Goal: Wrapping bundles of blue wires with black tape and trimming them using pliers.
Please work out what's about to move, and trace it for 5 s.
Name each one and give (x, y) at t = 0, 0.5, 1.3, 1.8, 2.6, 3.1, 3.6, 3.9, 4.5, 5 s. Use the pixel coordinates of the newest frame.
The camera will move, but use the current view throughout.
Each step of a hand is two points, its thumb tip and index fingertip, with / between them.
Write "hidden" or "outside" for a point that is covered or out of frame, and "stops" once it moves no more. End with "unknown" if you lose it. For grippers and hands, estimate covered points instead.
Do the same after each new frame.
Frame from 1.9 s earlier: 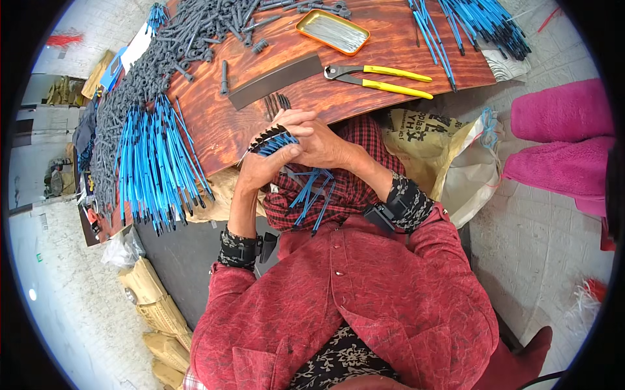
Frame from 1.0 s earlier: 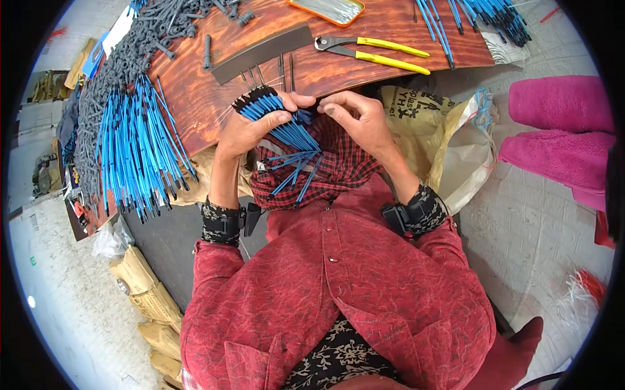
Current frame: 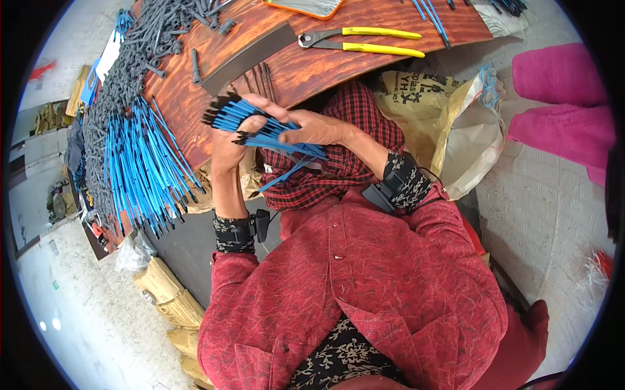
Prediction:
bundle of blue ribs with black tips: (260, 129) (253, 133) (263, 135) (270, 137) (268, 146) (256, 139) (260, 127) (270, 135) (249, 134) (277, 139)
left hand: (261, 119)/(264, 103) (262, 125)/(257, 98) (285, 129)/(285, 116) (289, 138)/(291, 131) (289, 141)/(291, 134) (270, 132)/(269, 127) (277, 116)/(280, 115) (273, 126)/(287, 117) (256, 123)/(261, 120) (293, 132)/(294, 131)
right hand: (283, 136)/(274, 136) (267, 135)/(274, 138) (273, 138)/(265, 138) (276, 143)/(262, 120) (277, 148)/(254, 118) (275, 148)/(260, 120) (299, 138)/(260, 111) (299, 122)/(273, 120) (278, 133)/(265, 103) (312, 119)/(298, 103)

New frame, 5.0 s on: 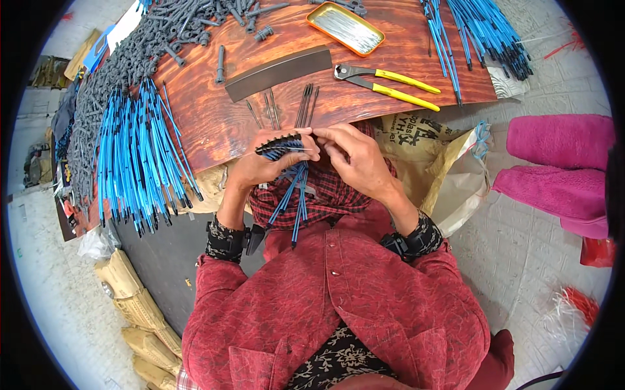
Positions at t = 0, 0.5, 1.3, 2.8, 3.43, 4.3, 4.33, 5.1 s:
bundle of blue ribs with black tips: (292, 161) (294, 162) (291, 151) (306, 173) (298, 160) stops
long dark brown block: (278, 71) (278, 71) (278, 71) (272, 120) stops
left hand: (310, 158)/(311, 157) (309, 160)/(314, 156) (312, 153)/(315, 147) (314, 172)/(321, 160) (308, 159)/(320, 152) (310, 159)/(319, 149) (308, 158)/(319, 149) (313, 154)/(318, 149)
right hand: (329, 149)/(321, 131) (306, 119)/(295, 109) (332, 107)/(320, 103) (297, 89)/(286, 87) (286, 89)/(270, 83) (256, 92)/(248, 90) (255, 95)/(248, 93) (259, 67)/(242, 90)

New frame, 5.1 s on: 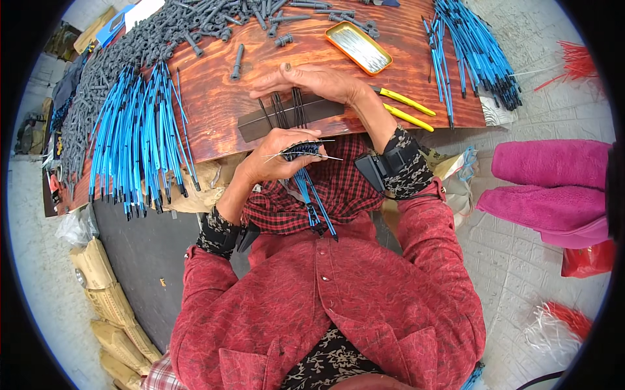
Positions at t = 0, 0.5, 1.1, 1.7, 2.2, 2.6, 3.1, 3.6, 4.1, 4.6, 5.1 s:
thin silver wire: hidden hidden hidden hidden hidden hidden hidden hidden (358, 39) (312, 80) (303, 90)
right hand: (283, 67)/(258, 88) (275, 75)/(261, 90) (272, 97)/(273, 97) (305, 92)/(300, 86) (301, 97)/(294, 90) (303, 95)/(293, 88) (355, 43)/(355, 42) (352, 42)/(356, 44) (358, 38)/(362, 39) (329, 74)/(322, 72) (317, 89)/(309, 86)

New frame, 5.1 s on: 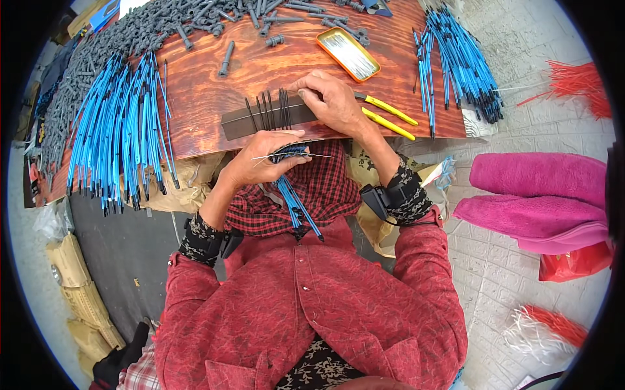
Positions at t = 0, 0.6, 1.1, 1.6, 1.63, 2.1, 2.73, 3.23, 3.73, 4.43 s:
right hand: (303, 93)/(295, 89) (298, 94)/(293, 89) (300, 88)/(297, 84) (297, 87)/(293, 83) (297, 87)/(293, 83) (295, 88)/(287, 84) (297, 89)/(281, 86) (296, 88)/(278, 86) stops

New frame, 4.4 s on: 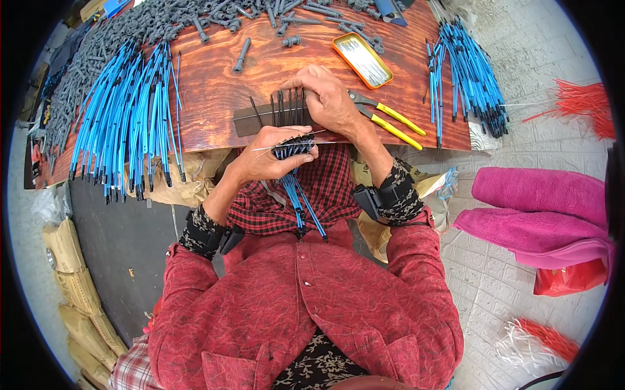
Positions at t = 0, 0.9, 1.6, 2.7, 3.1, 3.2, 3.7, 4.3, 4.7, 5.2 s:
thin silver wire: (293, 90) (294, 90) (290, 89) (287, 91) (287, 92) (286, 92) hidden hidden hidden (269, 94)
right hand: (310, 91)/(290, 88) (311, 90)/(293, 89) (308, 91)/(285, 88) (306, 93)/(283, 89) (307, 95)/(285, 90) (305, 95)/(284, 91) (285, 103)/(256, 93) (277, 104)/(262, 92) (272, 99)/(263, 88) (278, 97)/(264, 91)

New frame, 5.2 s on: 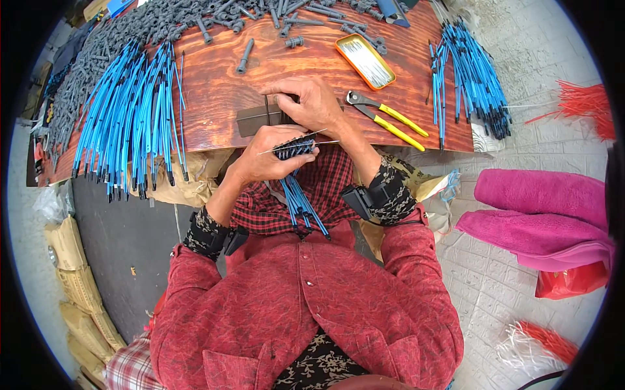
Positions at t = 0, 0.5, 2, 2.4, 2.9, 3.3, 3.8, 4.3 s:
thin silver wire: (272, 95) (272, 95) (302, 92) (304, 90) (301, 90) (298, 90) (294, 91) (293, 93)
left hand: (310, 160)/(313, 150) (310, 160)/(316, 151) (309, 155)/(313, 148) (313, 156)/(316, 147) (312, 154)/(313, 148) (313, 155)/(315, 147) (312, 155)/(313, 149) (308, 151)/(311, 136)
right hand: (281, 98)/(267, 92) (278, 98)/(266, 89) (325, 92)/(325, 88) (322, 88)/(322, 85) (286, 95)/(269, 78) (287, 99)/(254, 92) (319, 89)/(314, 72) (299, 156)/(298, 118)

